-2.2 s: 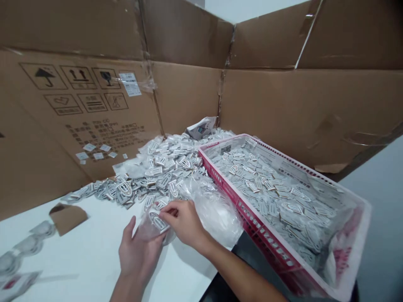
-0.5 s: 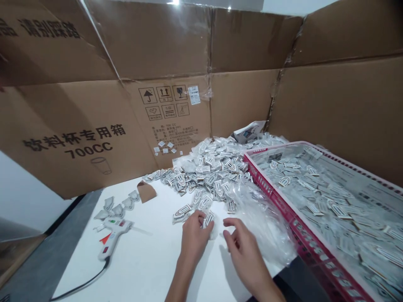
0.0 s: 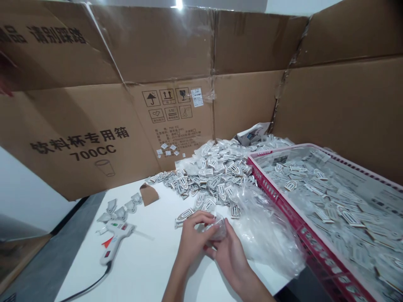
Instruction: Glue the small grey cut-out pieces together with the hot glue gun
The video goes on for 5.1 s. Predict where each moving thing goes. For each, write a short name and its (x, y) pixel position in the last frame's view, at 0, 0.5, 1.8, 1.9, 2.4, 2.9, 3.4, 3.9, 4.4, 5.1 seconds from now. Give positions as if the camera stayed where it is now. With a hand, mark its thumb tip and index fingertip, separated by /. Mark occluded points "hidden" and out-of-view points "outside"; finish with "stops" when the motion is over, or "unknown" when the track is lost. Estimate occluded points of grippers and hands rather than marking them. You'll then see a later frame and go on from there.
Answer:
small clear plastic sleeve: hidden hidden hidden hidden (212, 207) (209, 203) (209, 204) (204, 206) (205, 203) (214, 179)
left hand: (218, 226)/(216, 228) (216, 227)/(214, 232) (209, 208)/(205, 206) (209, 209)/(205, 206) (207, 209)/(208, 213) (197, 201)/(195, 199) (200, 206)/(199, 198) (192, 203)/(192, 204) (194, 197)/(194, 200) (215, 200)/(219, 191)
right hand: (225, 218)/(211, 222) (225, 221)/(210, 223) (296, 183)/(359, 183) (275, 194)/(313, 186) (221, 213)/(214, 205) (213, 218)/(212, 222) (213, 222)/(208, 222) (215, 209)/(213, 214) (220, 198)/(216, 202) (215, 179)/(217, 178)

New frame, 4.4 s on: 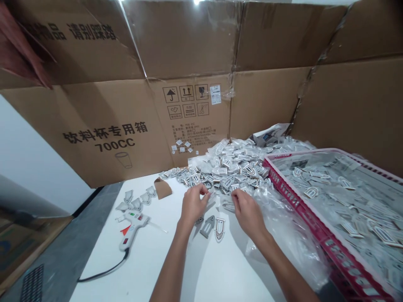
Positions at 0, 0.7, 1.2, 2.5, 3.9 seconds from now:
small clear plastic sleeve: (220, 200) (232, 177) hidden hidden hidden
grey cut-out in clear sleeve: hidden hidden hidden (215, 192) (201, 194)
left hand: (208, 193)/(208, 196) (234, 198)/(238, 189) (200, 190)/(200, 187) (213, 194)/(212, 193) (193, 192)/(202, 188)
right hand: (236, 197)/(231, 200) (233, 176)/(234, 176) unknown

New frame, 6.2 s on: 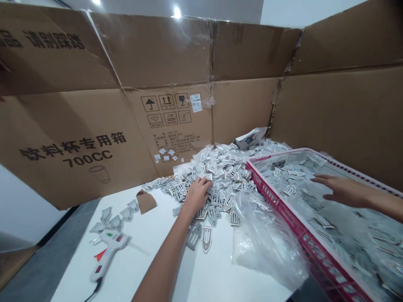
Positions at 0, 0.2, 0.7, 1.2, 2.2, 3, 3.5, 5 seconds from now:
small clear plastic sleeve: hidden (214, 183) (240, 184) (320, 189) hidden hidden hidden hidden
grey cut-out in clear sleeve: hidden hidden hidden hidden (203, 184) (198, 194) (195, 195) hidden
left hand: (206, 192)/(213, 186) (209, 183)/(213, 183) (231, 185)/(231, 184) (215, 173)/(209, 170) (196, 188)/(197, 184) (199, 200)/(197, 194) (192, 194)/(193, 196) (209, 191)/(212, 190)

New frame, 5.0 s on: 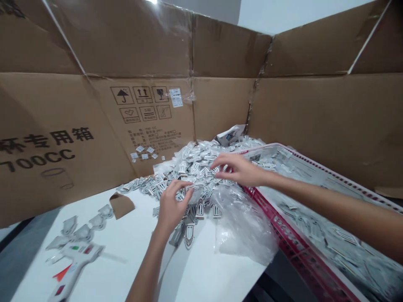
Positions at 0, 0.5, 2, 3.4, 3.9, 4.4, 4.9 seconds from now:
small clear plastic sleeve: hidden hidden (158, 173) (218, 149) (241, 158) hidden hidden
left hand: (191, 189)/(193, 187) (194, 189)/(192, 182) (179, 211)/(178, 203) (172, 213)/(172, 207) (172, 213)/(172, 207) (169, 216)/(169, 209) (171, 216)/(170, 212)
right hand: (215, 175)/(211, 173) (202, 181)/(201, 184) (161, 175)/(160, 169) (221, 150)/(226, 150) (237, 168)/(247, 168) (159, 179)/(157, 175) (165, 183)/(166, 180)

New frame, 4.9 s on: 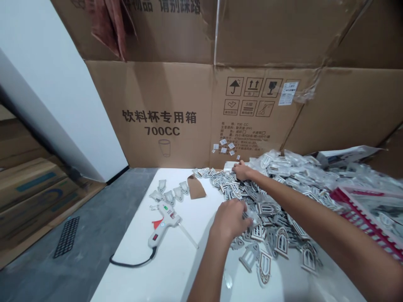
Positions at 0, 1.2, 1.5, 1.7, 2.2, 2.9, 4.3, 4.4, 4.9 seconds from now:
grey cut-out in clear sleeve: hidden hidden outside (363, 191) (269, 185) (263, 190) outside hidden hidden
left hand: (252, 222)/(248, 215) (250, 215)/(248, 211) (253, 216)/(250, 212) (267, 211)/(262, 203) (280, 194)/(266, 191) (261, 182)/(255, 193) (250, 199)/(242, 195) (249, 199)/(241, 195) (247, 203)/(241, 200)

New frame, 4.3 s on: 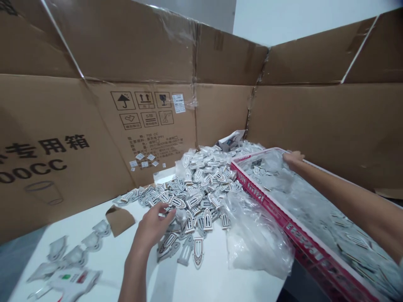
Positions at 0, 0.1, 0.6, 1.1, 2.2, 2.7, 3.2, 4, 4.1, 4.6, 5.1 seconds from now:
small clear plastic sleeve: hidden hidden hidden (196, 186) (188, 206) (195, 175) hidden hidden hidden hidden hidden
grey arch-shaped cut-out: hidden hidden hidden hidden hidden hidden hidden (193, 170) (195, 169) (191, 175) (193, 161)
left hand: (174, 208)/(170, 208) (173, 209)/(169, 208) (171, 215)/(168, 213) (172, 217)/(170, 213) (183, 200)/(181, 208) (186, 203)/(181, 194) (180, 209)/(178, 204) (173, 208)/(171, 205) (177, 204)/(173, 199) (179, 209)/(173, 209) (165, 203)/(166, 204)
right hand: (273, 145)/(274, 150) (269, 142)/(268, 145) (193, 184)/(176, 182) (201, 192)/(197, 190) (195, 197)/(195, 191) (196, 180)/(199, 181) unknown

